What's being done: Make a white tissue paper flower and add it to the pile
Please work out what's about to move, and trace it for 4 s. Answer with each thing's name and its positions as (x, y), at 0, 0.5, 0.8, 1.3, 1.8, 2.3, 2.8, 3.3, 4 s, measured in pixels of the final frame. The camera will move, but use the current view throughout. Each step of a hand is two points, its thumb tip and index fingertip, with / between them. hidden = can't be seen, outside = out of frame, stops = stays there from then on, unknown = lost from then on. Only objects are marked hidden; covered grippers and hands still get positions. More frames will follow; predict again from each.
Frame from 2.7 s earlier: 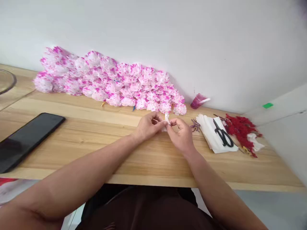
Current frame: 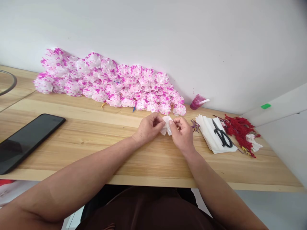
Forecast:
left hand: (167, 123)/(161, 124) (168, 121)/(162, 122) (158, 109)/(156, 110) (158, 112)/(157, 111) (162, 122)/(162, 116) (164, 125)/(167, 127) (169, 128)/(166, 131) (169, 130)/(166, 130) (170, 131)/(164, 135)
right hand: (169, 121)/(171, 125) (172, 119)/(173, 123) (175, 118)/(176, 122) (172, 128)/(168, 127) (172, 126)/(170, 126) (175, 123)/(174, 122) (173, 122)/(174, 125) (178, 120)/(176, 121) (176, 121)/(175, 123)

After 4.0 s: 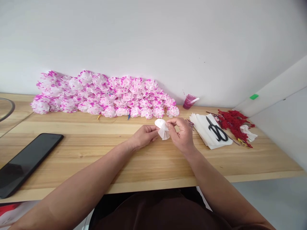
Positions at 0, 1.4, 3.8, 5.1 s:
white tissue paper flower: (162, 128) (167, 132) (172, 129) (168, 122)
left hand: (164, 133)/(159, 137) (166, 135)/(157, 141) (170, 137)/(171, 135) (169, 125)/(164, 126)
right hand: (168, 123)/(167, 125) (150, 142)/(150, 139) unknown

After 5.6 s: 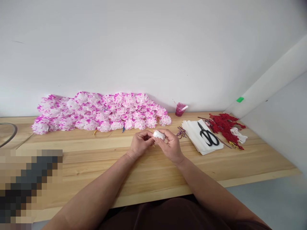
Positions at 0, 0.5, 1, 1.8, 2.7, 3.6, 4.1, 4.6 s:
white tissue paper flower: (159, 135) (155, 134) (154, 132) (153, 132) (156, 135) (156, 136) (155, 136) (157, 138)
left hand: (160, 139)/(155, 139) (159, 139)/(157, 140) (155, 135)/(154, 139) (151, 136)/(151, 138) (156, 137)/(158, 136) (155, 138)/(156, 138) (155, 138)/(157, 136) (157, 140)/(160, 138)
right hand: (154, 139)/(155, 131) (155, 137)/(156, 132) (157, 139)/(160, 126) (157, 137)/(161, 125) (161, 130)/(162, 133) (159, 132)/(160, 133) (160, 133)/(160, 134) (162, 129)/(160, 133)

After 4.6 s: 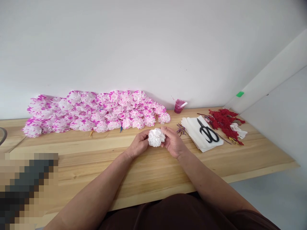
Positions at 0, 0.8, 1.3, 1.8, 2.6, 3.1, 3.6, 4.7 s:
white tissue paper flower: (156, 137) (152, 130) (147, 125) (148, 122) (143, 122) (143, 122) (139, 122) (133, 119)
white dye applicator stick with pink tip: (183, 105) (183, 105) (183, 104) (183, 98) (184, 98) (188, 98) (155, 119) (151, 125)
left hand: (156, 139)/(159, 137) (150, 134)/(152, 132) (145, 131)/(145, 131) (144, 127)/(144, 129) (142, 129)/(141, 129) (143, 129)/(143, 129) (142, 128)/(140, 125) (139, 125)/(134, 128)
right hand: (160, 128)/(159, 132) (166, 127)/(165, 124) (183, 102)/(183, 103) (184, 96)/(183, 95) (185, 98)/(184, 97) (189, 97)/(189, 98) (163, 120)/(164, 120) (158, 127)/(158, 127)

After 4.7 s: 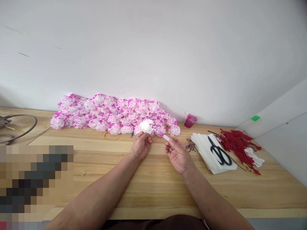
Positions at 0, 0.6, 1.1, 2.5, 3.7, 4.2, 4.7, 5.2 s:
white tissue paper flower: (147, 127) (149, 127) (154, 131) (160, 135) (162, 136) stops
white dye applicator stick with pink tip: (164, 136) (168, 134) (167, 137) (170, 138) (176, 134) stops
left hand: (151, 133)/(146, 136) (151, 132)/(147, 135) (153, 135)/(148, 138) (156, 138)/(153, 140) (157, 139)/(156, 140) stops
right hand: (170, 139)/(170, 139) (172, 138)/(172, 137) (174, 139)/(174, 137) (177, 139)/(177, 136) (182, 136)/(182, 133) (181, 138)/(181, 135) stops

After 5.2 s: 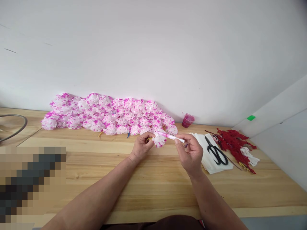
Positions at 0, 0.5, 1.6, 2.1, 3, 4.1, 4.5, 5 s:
white tissue paper flower: (159, 139) (159, 137) (154, 138) (152, 137) (154, 134) (155, 133) (154, 133) (153, 131)
left hand: (154, 141)/(154, 140) (154, 141)/(154, 139) (153, 140)/(154, 139) (153, 139)/(153, 138) (153, 139)/(151, 139) stops
right hand: (177, 140)/(178, 137) (175, 142)/(175, 136) (183, 133)/(182, 137) (180, 135)/(180, 137) (181, 137)/(183, 136) (179, 138)/(181, 136) (176, 139)/(178, 137) (175, 138)/(176, 137)

